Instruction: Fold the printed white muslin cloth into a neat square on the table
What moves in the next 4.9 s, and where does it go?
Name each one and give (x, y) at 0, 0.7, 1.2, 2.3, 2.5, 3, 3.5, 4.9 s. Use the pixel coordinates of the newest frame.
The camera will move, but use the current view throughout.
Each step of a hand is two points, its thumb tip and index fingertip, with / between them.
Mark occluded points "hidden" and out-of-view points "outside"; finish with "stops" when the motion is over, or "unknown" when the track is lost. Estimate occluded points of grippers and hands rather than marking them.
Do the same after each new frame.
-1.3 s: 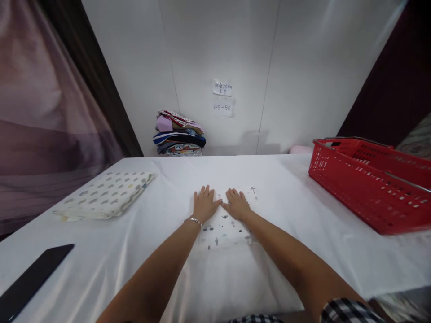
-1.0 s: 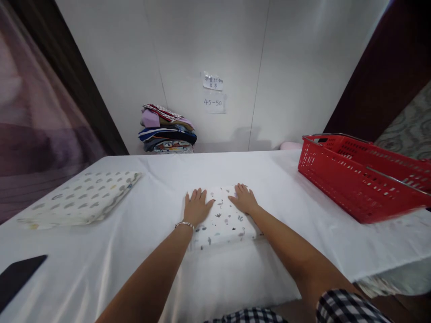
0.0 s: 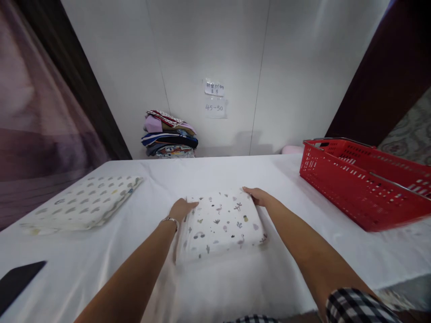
white printed muslin cloth: (220, 221) (220, 218) (211, 172) (217, 218) stops
left hand: (198, 204)/(187, 205) (195, 202)/(196, 202) (171, 187)/(168, 161) (204, 240)/(206, 241) (204, 238)/(204, 244) (204, 243)/(203, 245) (205, 242)/(205, 243) (207, 248)/(207, 242)
right hand: (241, 190)/(243, 195) (245, 183)/(245, 170) (260, 174)/(264, 148) (254, 231)/(250, 234) (253, 230)/(253, 234) (255, 235)/(253, 237) (255, 234)/(252, 237) (257, 238)/(254, 239)

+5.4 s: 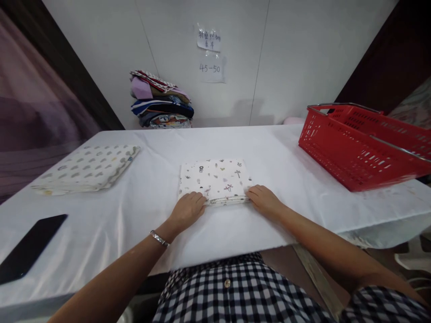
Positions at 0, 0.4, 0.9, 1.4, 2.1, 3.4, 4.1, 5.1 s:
left hand: (202, 205)/(204, 204) (206, 205)/(209, 201) (194, 208)/(197, 206) (193, 203)/(194, 202) (198, 214)/(202, 202) (186, 196)/(180, 203) (185, 197)/(179, 205) (199, 196)/(199, 185)
right hand: (253, 199)/(247, 198) (253, 195)/(246, 193) (249, 198)/(241, 194) (230, 210)/(221, 198) (208, 221)/(202, 203) stops

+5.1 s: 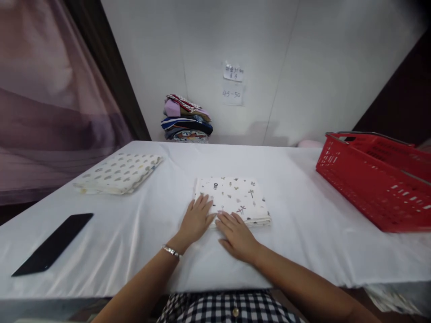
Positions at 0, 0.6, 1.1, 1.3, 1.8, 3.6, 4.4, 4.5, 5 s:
white printed muslin cloth: (230, 198) (230, 198) (230, 198) (230, 198) (230, 198) (219, 207) (229, 200) stops
left hand: (213, 213)/(213, 201) (212, 215)/(213, 204) (215, 204)/(211, 193) (215, 205)/(211, 194) (214, 211)/(213, 202) (215, 217)/(214, 206) (215, 216)/(214, 206) (214, 216)/(214, 207) (194, 199)/(196, 200)
right hand: (221, 242)/(215, 223) (246, 205)/(248, 194) (239, 192)/(244, 183) (238, 191)/(243, 182) (227, 188)/(229, 180) (199, 180)/(199, 179) (199, 189)/(198, 183) (203, 186)/(200, 181) (254, 196)/(252, 189)

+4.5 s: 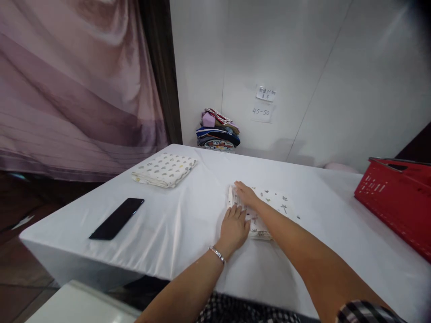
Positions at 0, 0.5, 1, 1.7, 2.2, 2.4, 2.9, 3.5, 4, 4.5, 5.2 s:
left hand: (248, 220)/(247, 212) (230, 200)/(230, 202) (234, 195)/(231, 200) (235, 192)/(231, 192) (252, 216)/(250, 209) (255, 224)/(256, 218) (262, 227)/(262, 227) (258, 226)/(263, 228) (258, 227)/(261, 231) (267, 231)/(267, 229) (247, 230)/(247, 229)
right hand: (236, 190)/(233, 185) (287, 210)/(284, 201) (290, 219)/(288, 211) (290, 218)/(288, 209) (287, 228)/(278, 219) (289, 230)/(280, 223) (282, 230)/(274, 228) (287, 230)/(277, 230) (287, 233)/(277, 231) (300, 235)/(291, 231) (303, 241)/(293, 235)

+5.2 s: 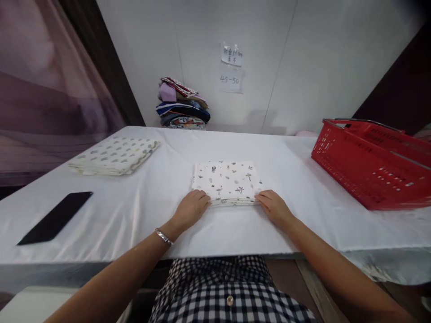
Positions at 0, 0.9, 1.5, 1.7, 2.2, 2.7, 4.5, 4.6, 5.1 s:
left hand: (209, 202)/(210, 202) (206, 200)/(207, 201) (202, 201)/(204, 202) (198, 201)/(201, 201) (192, 205)/(197, 199) (192, 203)/(196, 201) (210, 187)/(211, 184) (203, 188)/(205, 185) (202, 199)/(206, 195)
right hand: (261, 201)/(253, 198) (221, 199)/(219, 200) (215, 201)/(215, 202) (215, 200)/(215, 202) (203, 204)/(203, 203) (203, 203)/(201, 203) (201, 202)/(198, 203) (203, 203)/(200, 201) (240, 198)/(233, 194)

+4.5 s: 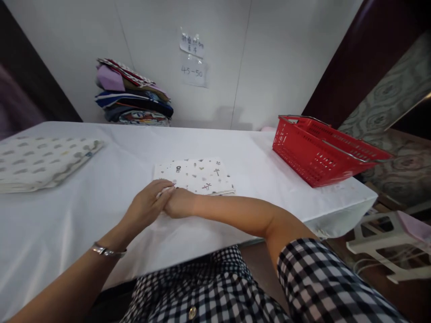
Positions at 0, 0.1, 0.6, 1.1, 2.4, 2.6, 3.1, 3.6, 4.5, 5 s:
left hand: (173, 190)/(176, 186) (165, 192)/(169, 189) (166, 204)/(170, 199) (168, 210)/(172, 205) (183, 203)/(186, 200) (183, 204)/(186, 200) (187, 202)/(188, 197) (181, 204)/(184, 203) (190, 194)/(190, 182) (180, 179)/(177, 169)
right hand: (165, 208)/(162, 211) (167, 209)/(164, 208) (209, 197)/(201, 193) (232, 185)/(237, 193) (236, 192)/(234, 191) (237, 193)/(235, 192) (234, 191)/(231, 187) (231, 193)/(227, 194) (203, 182)/(203, 172) (205, 170)/(209, 161)

